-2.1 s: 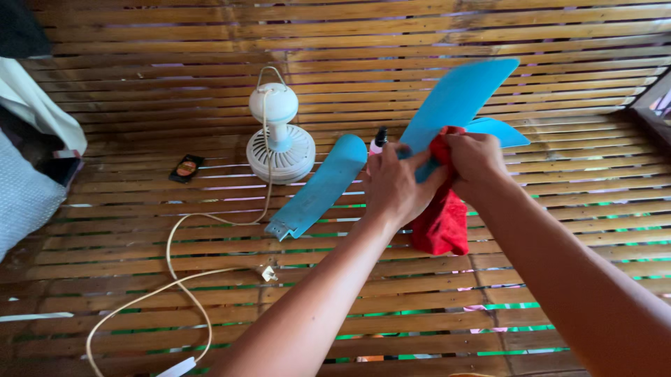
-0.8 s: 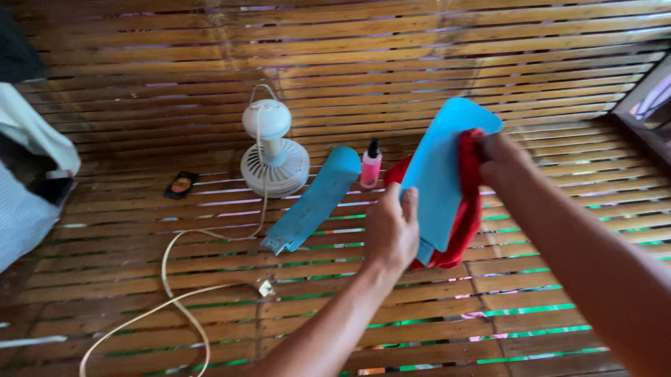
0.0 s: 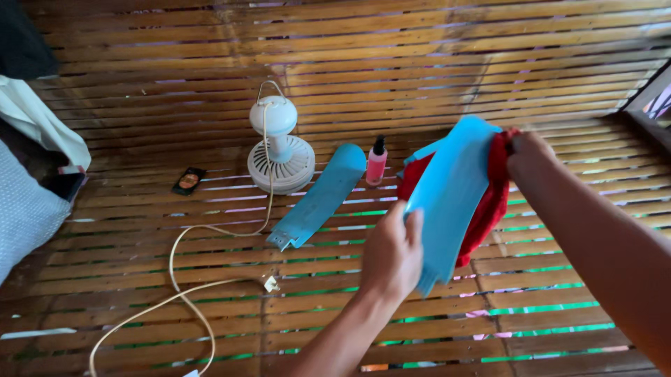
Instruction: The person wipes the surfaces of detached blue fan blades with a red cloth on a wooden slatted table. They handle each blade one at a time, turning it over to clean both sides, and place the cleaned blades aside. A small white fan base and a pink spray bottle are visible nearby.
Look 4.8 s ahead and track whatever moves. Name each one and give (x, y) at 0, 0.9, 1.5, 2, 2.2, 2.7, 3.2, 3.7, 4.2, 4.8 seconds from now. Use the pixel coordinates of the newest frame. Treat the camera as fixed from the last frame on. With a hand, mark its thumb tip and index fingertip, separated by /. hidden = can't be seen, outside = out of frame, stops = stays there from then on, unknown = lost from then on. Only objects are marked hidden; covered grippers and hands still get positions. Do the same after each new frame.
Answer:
blue fan blade: (449, 199) (439, 187) (425, 195) (432, 166) (420, 121) (437, 166) (447, 183) (435, 172) (452, 146) (419, 117)
red cloth: (490, 204) (475, 211) (478, 215) (460, 208) (412, 230) (464, 204) (482, 204) (452, 216) (431, 241) (429, 240)
left hand: (418, 210)/(415, 218) (399, 201)/(390, 212) (386, 204)/(380, 213) (386, 201)/(382, 212) (386, 159)/(378, 161) (404, 190)/(402, 200) (411, 199)/(406, 208) (407, 188)/(400, 202) (422, 165)/(413, 172) (427, 146)/(432, 148)
right hand: (494, 114)/(482, 110) (506, 124)/(504, 116) (485, 141)/(482, 139) (497, 117)/(479, 108) (419, 175)/(406, 166) (473, 118)/(456, 112) (490, 113)/(479, 112) (456, 137)/(448, 137) (445, 172)/(446, 166) (452, 198)/(444, 196)

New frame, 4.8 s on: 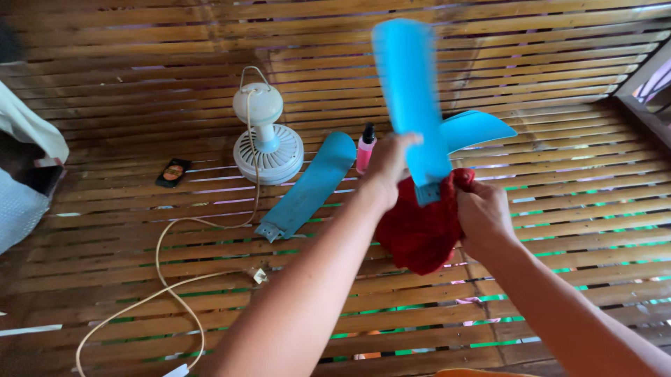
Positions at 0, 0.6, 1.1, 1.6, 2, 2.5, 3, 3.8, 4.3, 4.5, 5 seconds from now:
blue fan blade: (411, 103) (333, 71) (339, 65) (322, 91) (328, 98) (319, 88) (314, 94) (340, 90) (384, 92) (425, 110) (467, 149)
red cloth: (421, 228) (425, 234) (422, 228) (420, 208) (417, 215) (411, 205) (407, 210) (405, 212) (398, 230) (397, 227) (414, 226)
left hand: (419, 133)/(424, 135) (399, 124)/(381, 86) (393, 111)/(383, 70) (348, 95)/(347, 69) (367, 110)/(362, 78) (359, 101)/(356, 70) (353, 106)/(351, 75) (370, 115)/(376, 88) (381, 93)/(411, 105) (394, 109)/(412, 130) (415, 185)/(412, 188)
right hand: (444, 185)/(436, 184) (436, 169)/(432, 154) (437, 153)/(434, 149) (440, 134)/(417, 131) (435, 133)/(417, 126) (435, 122)/(422, 115) (425, 129)/(410, 125) (439, 137)/(426, 132) (419, 181)/(410, 184) (436, 186)/(429, 179) (438, 161)/(434, 165)

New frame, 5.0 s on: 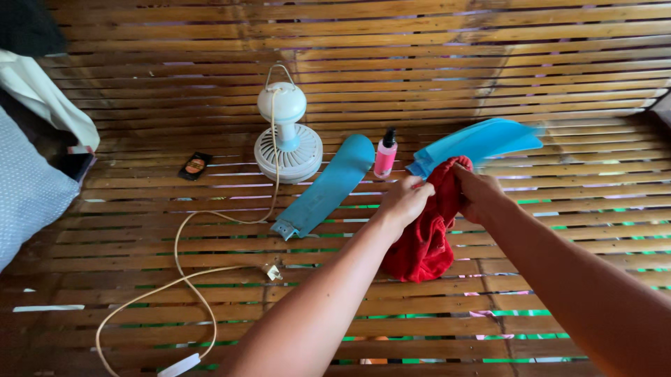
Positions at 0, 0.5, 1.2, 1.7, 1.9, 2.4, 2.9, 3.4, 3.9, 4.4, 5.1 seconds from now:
red cloth: (427, 230) (398, 227) (386, 235) (393, 231) (390, 236) (383, 237) (390, 232) (395, 237) (389, 235) stops
pink spray bottle: (385, 155) (385, 155) (367, 165) (415, 167) (412, 202) (408, 238) (438, 243) (431, 221) (428, 225) (416, 217) (415, 202)
left hand: (430, 190)/(426, 192) (366, 170)/(368, 170) (348, 181)/(347, 178) (352, 178)/(366, 177) (358, 176)/(369, 175) (362, 175)/(373, 170) (368, 173)/(375, 167) (379, 172)/(387, 170) (388, 178)/(387, 170) (383, 194)/(386, 163) (386, 192)/(386, 166)
right hand: (454, 165)/(449, 169) (383, 149)/(389, 151) (374, 167)/(379, 149) (429, 137)/(432, 126) (429, 151)/(412, 148) (416, 196)/(399, 165) (408, 207)/(409, 168) (404, 227)/(412, 170) (398, 223)/(408, 155) (398, 223)/(399, 166) (402, 210)/(406, 162)

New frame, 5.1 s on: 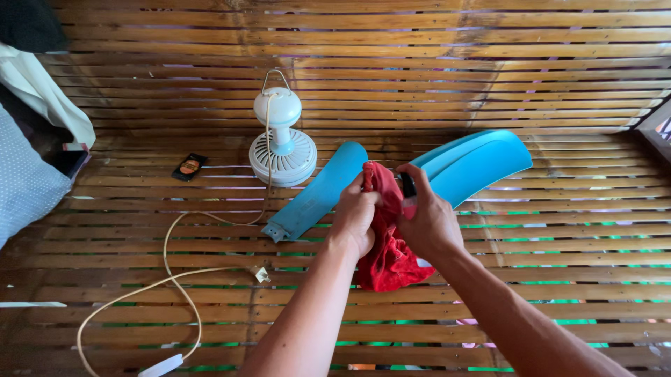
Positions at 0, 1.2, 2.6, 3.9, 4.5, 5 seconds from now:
blue fan blade: (318, 194) (318, 194) (318, 194) (318, 194) (332, 183) (325, 195)
red cloth: (388, 236) (375, 240) (386, 244) (392, 243) (397, 233) (399, 246)
pink spray bottle: (409, 206) (399, 207) (403, 212) (394, 150) stops
left hand: (383, 198)/(384, 172) (369, 200)/(374, 176) (375, 195)/(377, 173) (376, 177)/(386, 177) (325, 212)/(298, 193) (322, 228)/(290, 205)
right hand: (398, 215)/(403, 169) (380, 216)/(388, 172) (394, 212)/(392, 172) (376, 175)/(376, 185) (394, 168)/(385, 174) (344, 239)/(350, 235)

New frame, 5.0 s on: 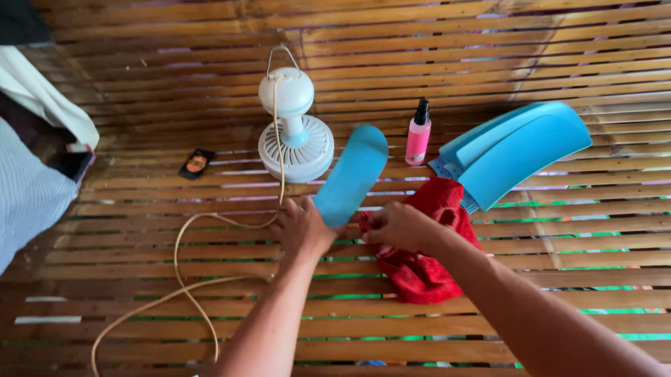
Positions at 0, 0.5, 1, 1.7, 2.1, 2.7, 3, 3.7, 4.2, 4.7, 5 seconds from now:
blue fan blade: (344, 191) (365, 220) (411, 242) (402, 250) (401, 262) (403, 257) (401, 254) (408, 269) (417, 290) (422, 290) (425, 289)
red cloth: (430, 246) (501, 254) (528, 257) (507, 262) (510, 275) (501, 281) (493, 287) (535, 279) (533, 305) (584, 316) (592, 323)
left hand: (342, 227)/(307, 202) (361, 279)/(326, 239) (390, 296)/(368, 245) (394, 294)/(368, 247) (397, 300)/(372, 257) (397, 293)/(375, 252) (397, 292)/(374, 251) (401, 302)/(382, 259) (401, 298)/(393, 261) (415, 321)/(393, 264) (413, 319)/(392, 264)
right hand: (368, 239)/(373, 234) (435, 229)/(444, 222) (428, 236)/(430, 220) (431, 278)/(416, 255) (419, 279)/(408, 260) (430, 273)/(415, 268) (427, 279)/(412, 264) (424, 259)/(420, 243) (441, 304)/(422, 280) (469, 283)/(453, 262) (464, 286)/(448, 261)

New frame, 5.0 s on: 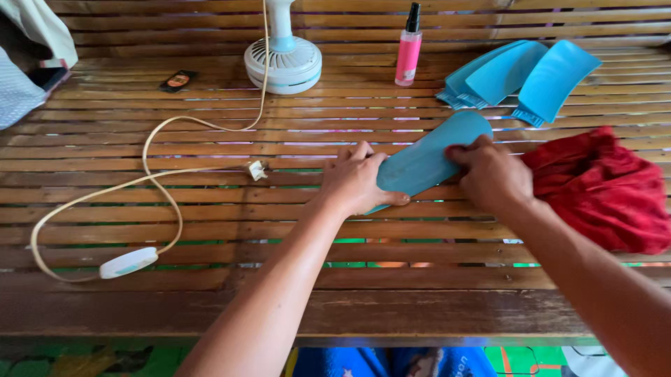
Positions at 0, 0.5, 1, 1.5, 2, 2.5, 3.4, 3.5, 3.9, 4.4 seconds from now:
blue fan blade: (419, 165) (431, 149) (414, 169) (414, 169) (400, 178) (393, 173) (418, 171) (404, 176) (413, 173) (418, 174)
red cloth: (592, 191) (519, 183) (543, 173) (555, 169) (544, 171) (518, 175) (567, 169) (553, 182) (567, 173) (583, 180)
right hand: (458, 179)/(441, 158) (419, 182)/(400, 167) (438, 148)/(430, 149) (436, 160)/(427, 149) (421, 162)/(429, 162) (408, 178)/(419, 173) (449, 139)/(454, 139) (433, 158)/(441, 148) (448, 145)/(453, 143) (460, 149)/(469, 152)

